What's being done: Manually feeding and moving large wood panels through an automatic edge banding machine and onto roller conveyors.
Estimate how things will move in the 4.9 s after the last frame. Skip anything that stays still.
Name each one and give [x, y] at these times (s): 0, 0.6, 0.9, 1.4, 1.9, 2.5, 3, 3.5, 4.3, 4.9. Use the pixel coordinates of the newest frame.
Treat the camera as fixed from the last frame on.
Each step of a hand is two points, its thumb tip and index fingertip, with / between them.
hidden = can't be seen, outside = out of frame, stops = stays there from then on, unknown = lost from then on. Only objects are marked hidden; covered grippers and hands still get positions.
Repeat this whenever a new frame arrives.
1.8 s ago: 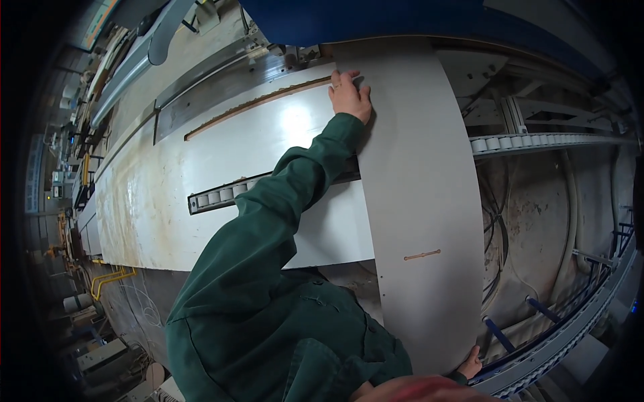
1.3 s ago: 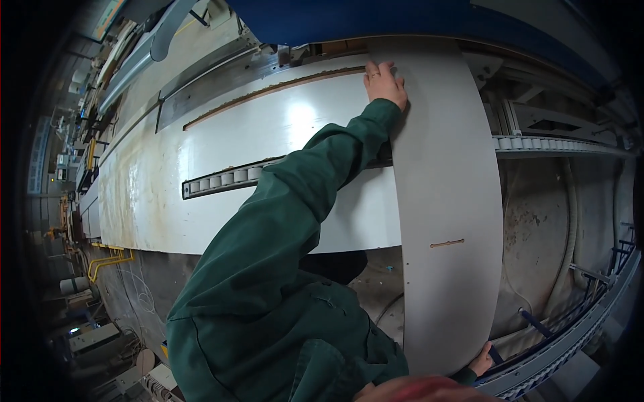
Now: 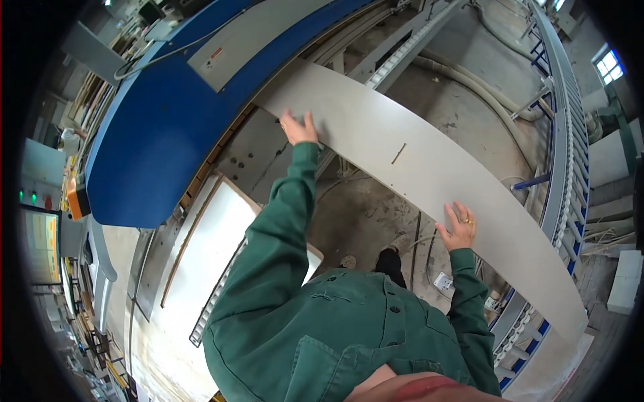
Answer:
long grey wood panel with slot: [443, 183] [489, 167] [491, 149] [490, 117] [494, 104] [517, 110] [520, 101] [515, 89] [515, 74] [516, 64]
left hand: [310, 113]/[290, 109] [428, 135]/[420, 120] [436, 120]/[428, 108] [445, 100]/[441, 89] [452, 88]/[450, 77] [457, 71]/[453, 63] [458, 59]/[456, 51] [466, 51]/[463, 44] [472, 40]/[471, 35] [474, 34]/[473, 30]
right hand: [441, 225]/[450, 207] [458, 186]/[467, 173] [466, 170]/[475, 157] [478, 147]/[486, 136] [486, 128]/[493, 117] [491, 105]/[496, 99] [533, 105]/[536, 104] [538, 95]/[539, 104] [539, 84]/[540, 93] [538, 74]/[540, 82]

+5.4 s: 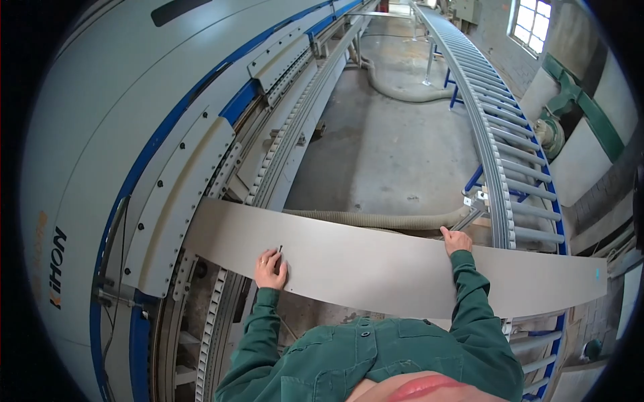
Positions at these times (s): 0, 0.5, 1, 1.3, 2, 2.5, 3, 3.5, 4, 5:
long grey wood panel with slot: [387, 273] [389, 247] [394, 229] [397, 220] [395, 185] [398, 172] [397, 160] [397, 151] [396, 140] [400, 114]
left hand: [284, 264]/[279, 256] [291, 231]/[287, 224] [303, 203]/[300, 197] [309, 189]/[305, 183] [325, 153]/[320, 148] [333, 135]/[329, 129] [339, 119]/[335, 115] [344, 107]/[340, 102] [346, 95]/[344, 91] [353, 79]/[350, 75]
right hand: [444, 229]/[450, 238] [442, 199]/[449, 210] [444, 175]/[451, 186] [444, 165]/[451, 176] [445, 140]/[453, 150] [445, 126]/[452, 137] [441, 113]/[450, 124] [438, 101]/[446, 111] [436, 93]/[442, 101] [434, 75]/[436, 77]

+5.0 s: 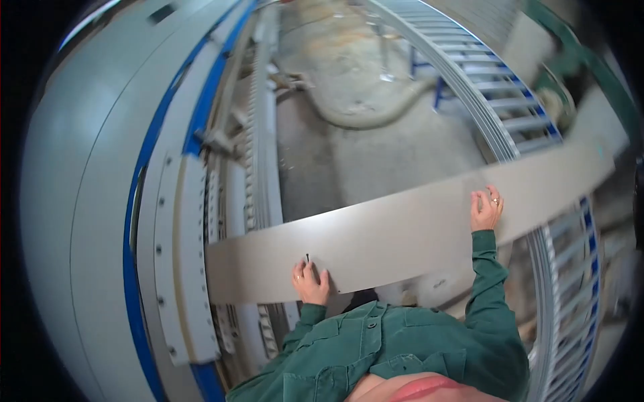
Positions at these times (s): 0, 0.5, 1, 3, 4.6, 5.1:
long grey wood panel with slot: [408, 233] [430, 187] [430, 187] hidden hidden hidden
left hand: [321, 272]/[311, 264] [383, 303]/[381, 297] [358, 281]/[359, 263] [293, 34]/[294, 37] outside outside
right hand: [476, 194]/[480, 195] [427, 309]/[431, 308] [396, 309]/[408, 304] [362, 50]/[364, 52] outside outside

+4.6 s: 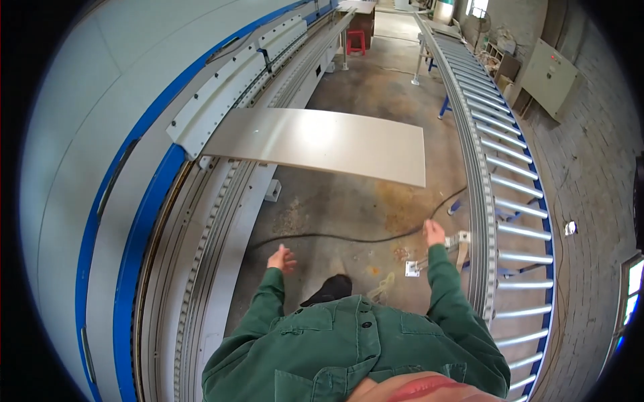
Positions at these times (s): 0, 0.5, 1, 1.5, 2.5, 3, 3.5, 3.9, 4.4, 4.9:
shorter wide grey wood panel: [322, 141] [325, 132] [321, 120] [331, 106] [335, 92] [340, 80] [344, 74] [346, 70] [346, 63] [347, 59]
left hand: [282, 249]/[288, 253] [266, 150]/[281, 156] [274, 144]/[281, 148] [285, 123]/[290, 131] [298, 108]/[302, 119] [303, 96]/[304, 108] [305, 84]/[307, 95] [308, 78]/[310, 89] [316, 73]/[317, 82] [323, 68]/[323, 77]
right hand: [425, 229]/[424, 234] [427, 156]/[425, 163] [422, 137]/[421, 148] [421, 124]/[420, 132] [421, 106]/[423, 120] [418, 91]/[420, 104] [412, 88]/[413, 97] [411, 82]/[412, 91] [411, 74]/[414, 83] [414, 70]/[419, 80]

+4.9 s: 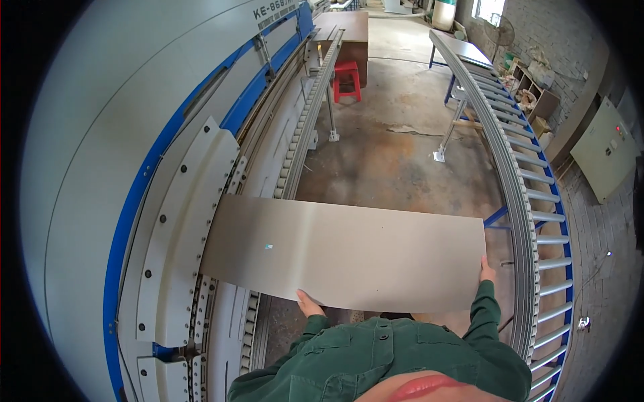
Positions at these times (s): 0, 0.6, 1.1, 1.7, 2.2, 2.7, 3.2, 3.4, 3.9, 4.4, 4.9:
shorter wide grey wood panel: [349, 257] [354, 226] [359, 199] [359, 173] [359, 157] [360, 137] [362, 122] [364, 111] [364, 103] [361, 91] [362, 83]
left hand: [297, 291]/[300, 291] [299, 255]/[302, 262] [299, 225]/[302, 237] [308, 194]/[311, 204] [317, 174]/[319, 189] [324, 152]/[324, 166] [319, 143]/[320, 155] [322, 131]/[322, 145] [324, 117]/[325, 131] [330, 103]/[330, 116] [338, 92]/[338, 106]
right hand: [483, 256]/[483, 269] [477, 228]/[477, 243] [471, 204]/[469, 214] [468, 181]/[467, 190] [468, 166]/[466, 173] [462, 143]/[464, 153] [450, 117]/[456, 120] [419, 87]/[424, 88] [392, 82]/[399, 89] [391, 74]/[400, 81] [392, 67]/[400, 73]

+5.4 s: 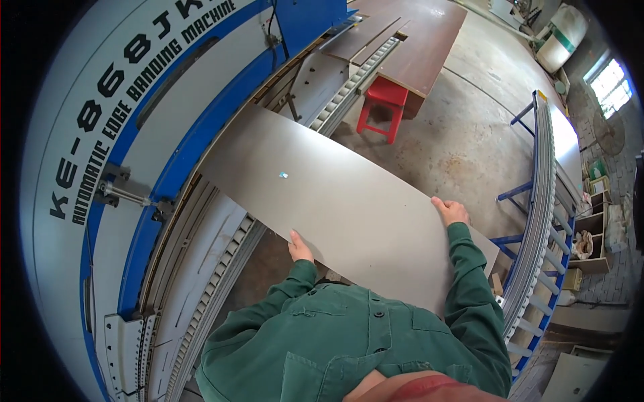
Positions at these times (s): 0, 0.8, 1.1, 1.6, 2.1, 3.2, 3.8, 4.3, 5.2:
shorter wide grey wood panel: [354, 216] [387, 175] [398, 161] [409, 140] [419, 123] [435, 85] [462, 67] [518, 71] [561, 122]
left hand: [292, 231]/[294, 235] [315, 180]/[309, 193] [329, 164]/[318, 175] [351, 143]/[332, 150] [369, 124]/[346, 128] [379, 79]/[376, 89] [419, 51]/[418, 58] [482, 45]/[485, 50] [547, 102]/[545, 105]
right hand: [436, 198]/[445, 210] [455, 158]/[462, 169] [470, 153]/[477, 162] [476, 135]/[481, 146] [479, 118]/[485, 129] [482, 83]/[487, 91] [510, 74]/[513, 84] [554, 94]/[555, 104] [586, 158]/[586, 167]

